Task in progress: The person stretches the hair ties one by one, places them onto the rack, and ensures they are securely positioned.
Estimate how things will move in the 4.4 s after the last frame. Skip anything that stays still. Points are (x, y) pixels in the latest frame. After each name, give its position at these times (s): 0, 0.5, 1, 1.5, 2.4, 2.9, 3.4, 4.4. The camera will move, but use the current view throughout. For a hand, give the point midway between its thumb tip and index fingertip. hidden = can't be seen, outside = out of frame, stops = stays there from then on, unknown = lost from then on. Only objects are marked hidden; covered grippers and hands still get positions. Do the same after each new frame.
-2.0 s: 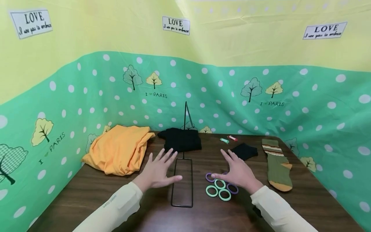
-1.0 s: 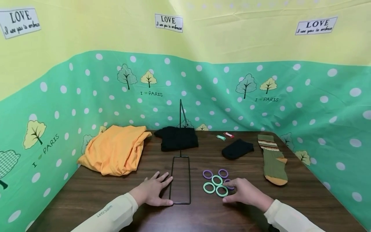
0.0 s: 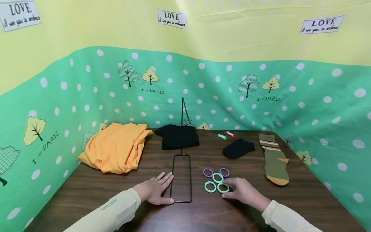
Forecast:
mint green hair tie: (223, 188) (223, 190) (218, 190) (203, 166) (185, 109) stops
right hand: (228, 191) (229, 195) (224, 193) (209, 167) (198, 119) (212, 158) (216, 185) (214, 186)

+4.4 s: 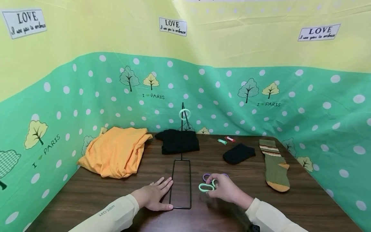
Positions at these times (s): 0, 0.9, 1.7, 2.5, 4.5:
mint green hair tie: (206, 188) (185, 121) (184, 113) stops
purple hair tie: (207, 178) (207, 178) (207, 178) (207, 178) (185, 116)
right hand: (213, 191) (193, 123) (214, 158) (213, 182) (203, 128)

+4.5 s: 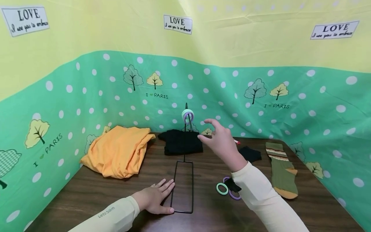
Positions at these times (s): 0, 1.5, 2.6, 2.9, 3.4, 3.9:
purple hair tie: (227, 181) (227, 182) (203, 168) (201, 144) (190, 122) (188, 119)
right hand: (207, 130) (236, 186) (211, 171) (209, 148) (200, 121) (211, 145)

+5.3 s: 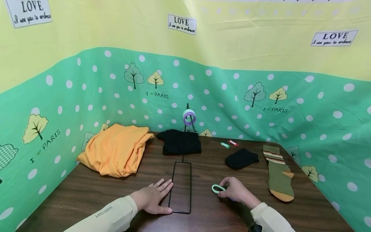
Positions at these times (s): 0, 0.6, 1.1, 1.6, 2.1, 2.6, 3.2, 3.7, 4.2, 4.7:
mint green hair tie: (219, 189) (204, 175) (196, 134) (189, 120) stops
purple hair tie: (234, 195) (234, 195) (234, 195) (234, 195) (234, 195) (234, 195) (234, 195) (233, 196) (216, 182) hidden
right hand: (226, 193) (211, 179) (205, 137) (203, 128) (219, 148) (234, 169) (239, 192) (240, 199) (222, 185) unknown

